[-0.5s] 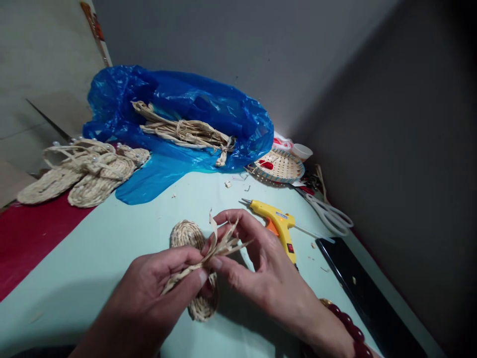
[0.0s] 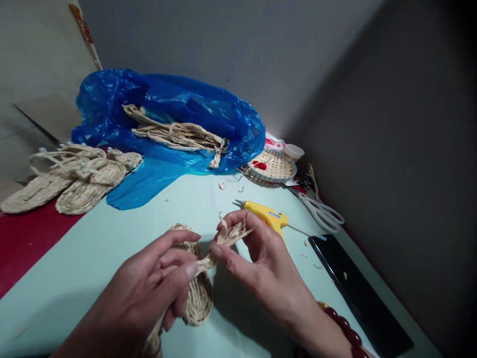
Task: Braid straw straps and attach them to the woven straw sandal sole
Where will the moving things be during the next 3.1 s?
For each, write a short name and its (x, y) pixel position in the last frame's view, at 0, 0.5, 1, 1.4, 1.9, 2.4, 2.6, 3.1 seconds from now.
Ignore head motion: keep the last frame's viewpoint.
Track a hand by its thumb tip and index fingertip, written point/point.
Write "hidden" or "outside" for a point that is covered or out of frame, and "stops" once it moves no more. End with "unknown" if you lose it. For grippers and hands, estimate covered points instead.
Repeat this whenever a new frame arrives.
braided straw strap: (201, 266) (213, 275) (202, 272) (189, 278) (189, 260) (204, 257) (204, 260) (204, 266)
left hand: (207, 256)/(198, 240) (193, 239)/(188, 257) (212, 266)/(205, 270) (199, 271)/(197, 281) (208, 257)/(194, 258) (214, 256)/(202, 258) (212, 250)/(199, 251) (214, 254)/(202, 254)
right hand: (214, 250)/(222, 236) (217, 255)/(228, 238) (215, 263)/(218, 247) (223, 275)/(209, 290) (235, 290)/(212, 262) (235, 261)/(222, 259) (234, 259)/(224, 262) (227, 262)/(214, 269)

